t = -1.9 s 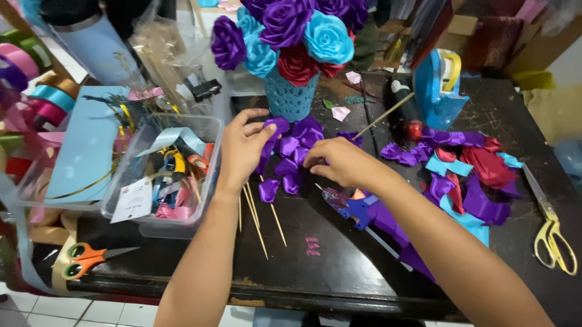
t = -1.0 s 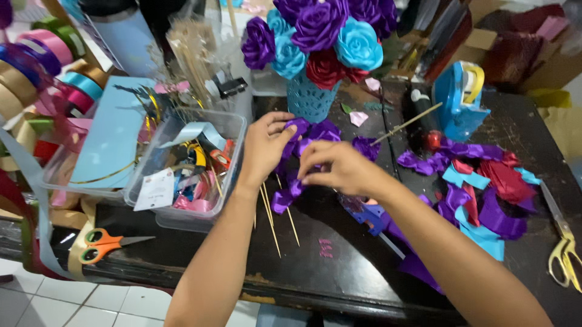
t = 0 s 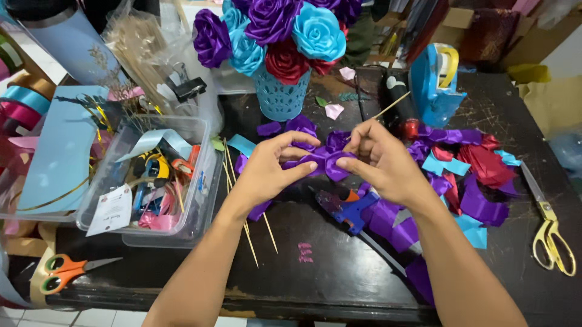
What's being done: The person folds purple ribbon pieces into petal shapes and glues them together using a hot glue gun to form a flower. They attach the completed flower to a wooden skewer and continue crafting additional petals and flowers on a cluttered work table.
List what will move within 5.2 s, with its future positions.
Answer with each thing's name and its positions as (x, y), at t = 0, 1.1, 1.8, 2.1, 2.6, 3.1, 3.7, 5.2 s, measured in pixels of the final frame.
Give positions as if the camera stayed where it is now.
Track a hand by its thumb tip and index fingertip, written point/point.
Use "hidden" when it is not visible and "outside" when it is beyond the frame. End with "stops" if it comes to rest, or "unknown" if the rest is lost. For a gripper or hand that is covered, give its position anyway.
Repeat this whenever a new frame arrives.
purple ribbon rose on a wooden skewer: (338, 141) (338, 141) (338, 141) (338, 141) (338, 141) (367, 141) (397, 134) (374, 133)
chain of purple ribbon petals: (309, 162) (321, 164) (317, 166) (324, 168) (283, 144) (284, 138) (287, 140) (292, 138)
left hand: (315, 165)/(320, 137) (324, 171)/(320, 146) (305, 152)/(312, 169) (332, 180)/(331, 158) (286, 145)/(282, 133) (284, 141)/(280, 131) (288, 144)/(283, 133) (290, 141)/(287, 134)
right hand: (344, 162)/(354, 143) (328, 170)/(327, 163) (339, 158)/(337, 155) (332, 167)/(329, 165) (356, 156)/(363, 157) (390, 151)/(387, 147) (400, 134)/(403, 128) (395, 149)/(396, 144)

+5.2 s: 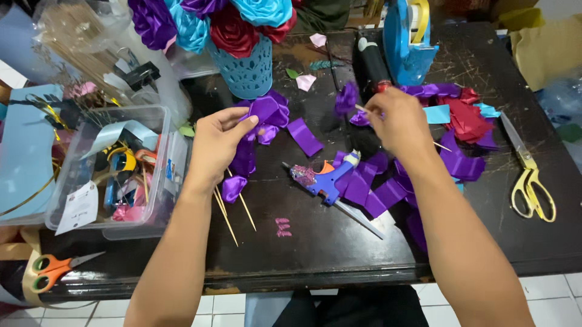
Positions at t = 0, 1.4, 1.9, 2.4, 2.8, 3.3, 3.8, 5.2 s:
blue hot glue gun: (325, 182) (335, 112) (334, 111) (334, 118) (301, 175) (303, 184) stops
purple ribbon rose on a wooden skewer: (346, 100) (355, 88) stops
chain of purple ribbon petals: (258, 115) (268, 120) (273, 124) (264, 115) (238, 107) (239, 107) (238, 108) (273, 136)
purple ribbon petal: hidden hidden hidden hidden (272, 105) (272, 105) (272, 108) (300, 135)
left hand: (256, 119)/(252, 111) (273, 125)/(271, 114) (277, 128)/(276, 118) (267, 120)/(265, 110) (241, 104)/(241, 99) (241, 105)/(239, 99) (241, 105)/(241, 99) (290, 143)/(287, 123)
right hand: (368, 114)/(369, 109) (323, 128)/(337, 128) (322, 122)/(341, 132) (322, 131)/(336, 128) (318, 185)/(305, 167) (314, 169)/(307, 162) (283, 119)/(286, 107) (307, 131)/(312, 114)

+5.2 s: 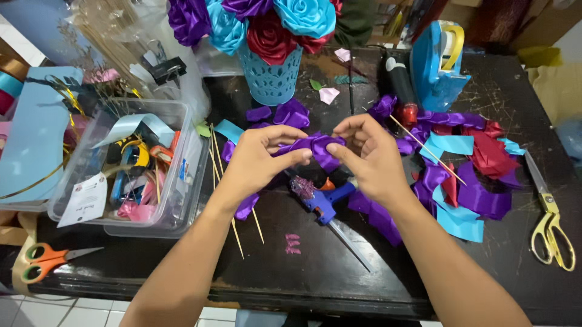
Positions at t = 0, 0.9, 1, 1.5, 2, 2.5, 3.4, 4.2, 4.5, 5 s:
blue hot glue gun: (318, 201) (318, 201) (318, 201) (318, 201) (318, 201) (321, 180) (363, 129) (351, 144) (318, 197) (318, 200)
chain of purple ribbon petals: (296, 147) (305, 152) (305, 151) (306, 152) (249, 122) (254, 115) (286, 133) (281, 125) (260, 114) (277, 139)
left hand: (313, 158)/(311, 136) (315, 157)/(315, 147) (315, 157)/(316, 147) (319, 165)/(318, 148) (252, 105)/(246, 105) (258, 106)/(254, 105) (297, 133)/(293, 124) (288, 124)/(282, 114) (268, 108)/(264, 101) (273, 110)/(265, 103)
right hand: (330, 146)/(337, 129) (314, 160)/(318, 151) (316, 160)/(320, 155) (318, 165)/(322, 157) (344, 189)/(330, 173) (343, 189)/(323, 165) (346, 137)/(357, 148) (337, 159)/(345, 154) (335, 208)/(322, 181) (310, 172)/(318, 155)

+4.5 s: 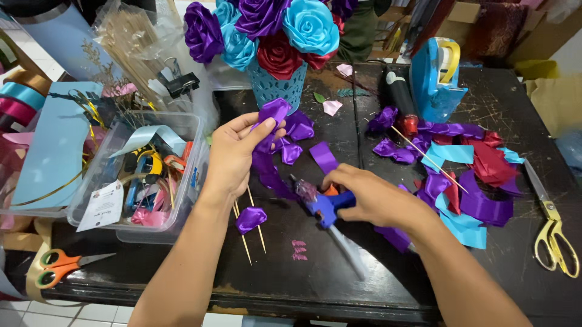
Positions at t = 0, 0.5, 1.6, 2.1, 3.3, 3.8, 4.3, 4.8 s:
chain of purple ribbon petals: (268, 125) (284, 149) (330, 154) (322, 158) (327, 166) (326, 166) (329, 174) (333, 159)
left hand: (276, 119)/(272, 114) (281, 121)/(274, 115) (308, 140)/(302, 129) (304, 145)/(295, 132) (324, 163)/(323, 153) (326, 162)/(322, 156) (329, 167)/(327, 164) (331, 164)/(329, 139)
right hand: (340, 216)/(328, 189) (317, 180)/(323, 164) (362, 133)/(358, 137) (345, 148)/(352, 141) (339, 154)/(336, 151) (338, 157)/(337, 154) (338, 164)/(333, 158) (343, 147)/(347, 149)

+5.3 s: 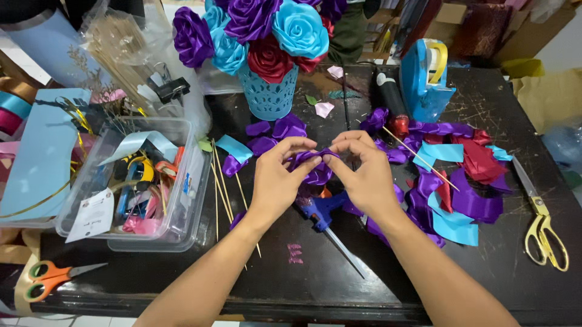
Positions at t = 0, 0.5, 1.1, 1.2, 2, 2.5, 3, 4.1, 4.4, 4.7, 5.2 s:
purple ribbon rose on a wooden skewer: (374, 120) (374, 120) (374, 120) (374, 120) (374, 120) (374, 120) (378, 110) (401, 120) (390, 89) (398, 108) (307, 113)
chain of purple ribbon petals: (314, 166) (323, 160) (323, 164) (320, 163) (321, 168) (274, 142) (282, 138) (317, 155) (323, 148) (327, 144) (313, 148)
left hand: (320, 160)/(317, 144) (322, 166)/(322, 138) (316, 148)/(327, 139) (315, 152)/(324, 141) (322, 159)/(328, 144) (249, 119)/(275, 123) (262, 123)/(288, 127) (298, 135)/(326, 147) (286, 132)/(323, 146) (280, 128)/(328, 143) (252, 126)/(319, 137)
right hand: (328, 157)/(329, 154) (330, 153)/(334, 150) (328, 156)/(330, 155) (330, 156)/(332, 153) (331, 155)/(329, 153) (392, 142)/(395, 134) (406, 143)/(402, 138) (354, 144)/(350, 144) (367, 139)/(357, 122) (330, 181)/(321, 154) (334, 161)/(332, 160)

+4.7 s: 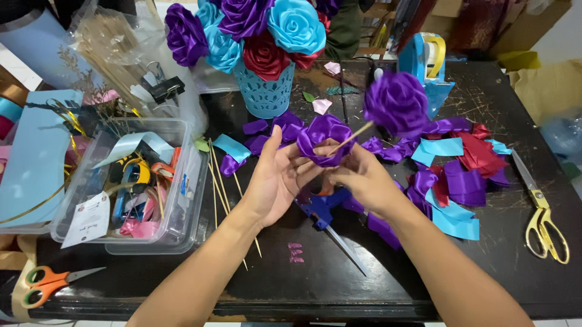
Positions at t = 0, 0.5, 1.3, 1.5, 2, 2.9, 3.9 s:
purple ribbon rose on a wooden skewer: (397, 104) (304, 110) (325, 159) (327, 162) (348, 188) (362, 205) (331, 177)
chain of purple ribbon petals: (325, 141) (310, 146) (326, 168) (329, 170) (348, 192) (355, 205) (320, 179)
left hand: (277, 126)/(326, 140) (248, 125)/(317, 134) (228, 137)/(326, 138) (232, 142)/(329, 145) (244, 155)/(351, 159) (290, 199)/(367, 184) (338, 191)/(332, 160)
right hand: (329, 179)/(319, 151) (332, 158)/(330, 157) (350, 148)/(341, 148) (356, 142)/(344, 141) (353, 142)/(342, 142) (346, 142)/(330, 162) (342, 161)/(337, 164)

